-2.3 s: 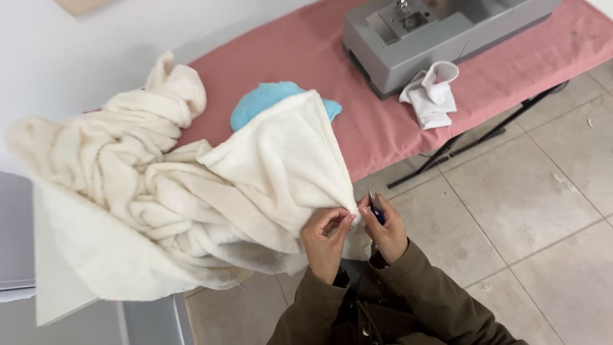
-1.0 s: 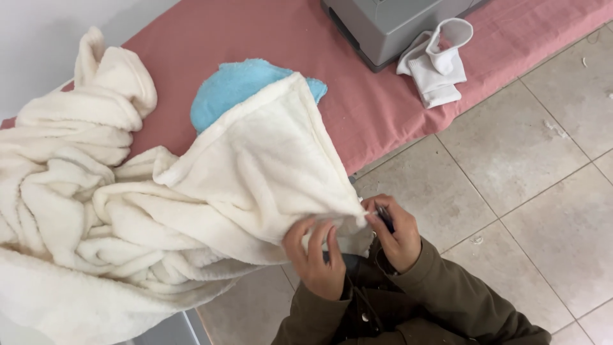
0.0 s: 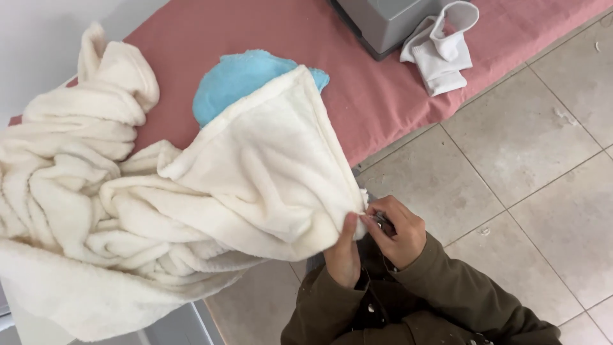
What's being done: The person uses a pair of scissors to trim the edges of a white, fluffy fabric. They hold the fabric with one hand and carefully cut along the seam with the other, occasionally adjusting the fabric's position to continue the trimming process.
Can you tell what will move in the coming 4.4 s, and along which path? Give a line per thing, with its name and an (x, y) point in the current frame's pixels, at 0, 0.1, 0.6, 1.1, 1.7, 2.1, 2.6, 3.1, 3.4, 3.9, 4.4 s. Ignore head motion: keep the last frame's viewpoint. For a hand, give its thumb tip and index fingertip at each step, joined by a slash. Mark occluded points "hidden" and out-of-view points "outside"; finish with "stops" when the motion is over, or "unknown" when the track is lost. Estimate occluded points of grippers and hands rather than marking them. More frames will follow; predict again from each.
small blue-handled scissors: (381, 221) (381, 215) (372, 230) (375, 228) (373, 222) (370, 217) (371, 218) (373, 220) (373, 219) (373, 216) (372, 207)
left hand: (352, 216)/(343, 195) (353, 218)/(340, 195) (355, 221)/(355, 209) (356, 224)/(362, 216) (364, 231)/(371, 220) (360, 221)/(374, 223) (349, 213)/(364, 202) (354, 213)/(371, 209) (359, 216)/(373, 211) stops
right hand: (365, 216)/(369, 207) (365, 215)/(372, 206) (370, 242)/(371, 222) (370, 236)/(371, 220) (368, 225)/(368, 221) (371, 222)/(366, 229) (371, 224)/(368, 229) (369, 226)/(366, 224) (370, 223)/(366, 221) (372, 222)/(369, 216) (373, 216)/(368, 221)

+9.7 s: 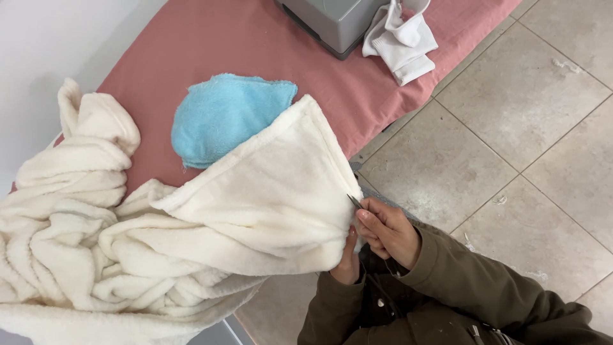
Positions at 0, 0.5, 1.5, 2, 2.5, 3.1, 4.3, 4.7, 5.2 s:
small blue-handled scissors: (358, 204) (359, 203) (388, 228) (384, 249) (396, 228) (397, 251) (390, 238) (388, 243) (390, 244)
left hand: (353, 229)/(347, 212) (351, 232)/(340, 215) (358, 236)/(354, 215) (362, 236)/(370, 228) (374, 243)/(376, 230) (377, 254)/(379, 243) stops
right hand: (364, 210)/(361, 223) (364, 208)/(360, 220) (376, 240)/(390, 232) (372, 252)/(375, 240) (380, 230)/(384, 235) (391, 263)/(393, 255) (398, 245)/(399, 261) (393, 249)/(393, 262) (396, 247)/(399, 261)

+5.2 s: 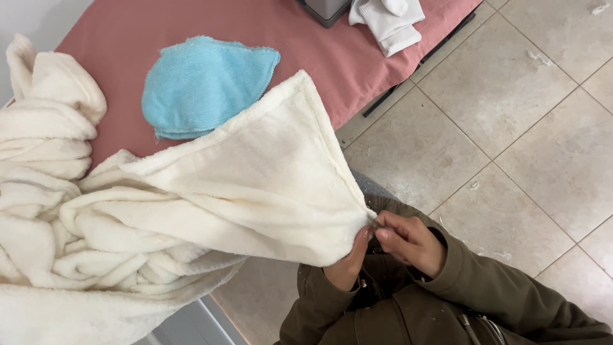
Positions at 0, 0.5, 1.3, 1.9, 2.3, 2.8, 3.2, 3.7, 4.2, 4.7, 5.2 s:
small blue-handled scissors: (376, 223) (372, 211) (382, 202) (380, 217) (372, 225) (374, 223) (375, 222) (374, 217) (375, 204) (382, 202) (379, 195)
left hand: (366, 232)/(369, 222) (347, 212)/(355, 197) (348, 218)/(352, 202) (348, 214)/(357, 205) (354, 230)/(350, 212) (356, 222)/(358, 212) (355, 227)/(353, 210) (356, 217)/(362, 210) (357, 221)/(358, 205) (347, 209)/(348, 193) (346, 211)/(342, 190)
right hand: (383, 227)/(384, 240) (360, 216)/(362, 207) (369, 198)/(368, 198) (382, 214)/(378, 211) (363, 233)/(367, 229) (369, 230)/(369, 231) (370, 231)/(370, 232) (371, 223)/(372, 232) (357, 215)/(364, 200) (366, 205)/(367, 207) (367, 198)/(366, 196)

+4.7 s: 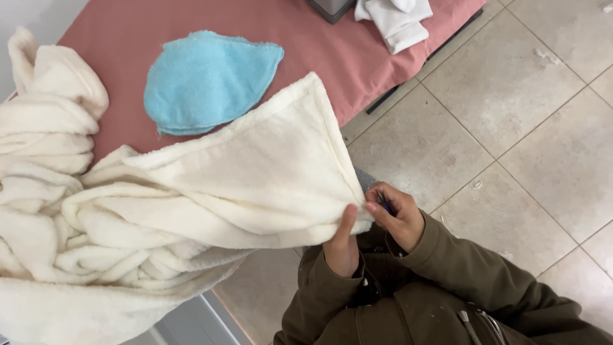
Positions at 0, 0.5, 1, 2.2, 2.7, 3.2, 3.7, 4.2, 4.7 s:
small blue-handled scissors: (385, 202) (382, 195) (402, 188) (381, 195) (382, 219) (377, 220) (368, 209) (389, 199) (378, 193)
left hand: (350, 209)/(351, 194) (349, 211)/(345, 191) (348, 208)/(348, 189) (348, 207)/(346, 189) (350, 209)/(344, 191) (354, 212)/(357, 197) (356, 214)/(362, 210) (354, 215)/(357, 204) (346, 215)/(351, 191)
right hand: (369, 205)/(370, 208) (370, 198)/(369, 196) (393, 191)/(388, 187) (369, 203)/(367, 204) (390, 212)/(374, 220) (372, 224)/(369, 223) (370, 216)/(369, 227) (364, 215)/(372, 199) (363, 195)/(363, 194)

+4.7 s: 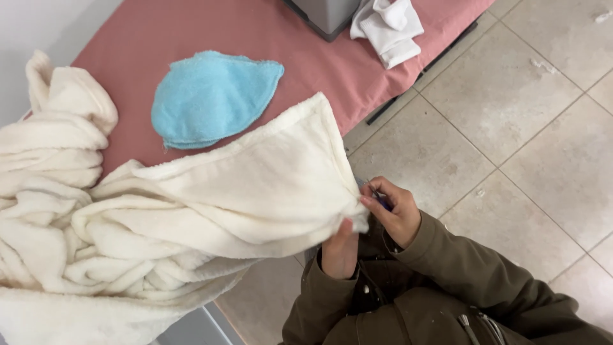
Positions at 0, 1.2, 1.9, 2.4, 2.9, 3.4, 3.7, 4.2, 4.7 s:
small blue-handled scissors: (379, 197) (371, 213) (389, 201) (380, 191) (380, 188) (367, 217) (368, 219) (363, 211) (369, 196)
left hand: (348, 219)/(352, 196) (353, 213)/(363, 213) (352, 212)/(357, 202) (347, 211)/(349, 189) (345, 205)/(332, 184) (343, 208)/(360, 216) (344, 208)/(356, 212) (347, 211)/(360, 209) (347, 211)/(348, 195)
right hand: (364, 199)/(365, 198) (367, 219)/(363, 223) (362, 215)/(372, 203) (365, 189)/(364, 193) (367, 193)/(366, 194) (364, 222)/(361, 226) (364, 227)/(358, 229) (364, 221)/(364, 230) (350, 209)/(359, 189)

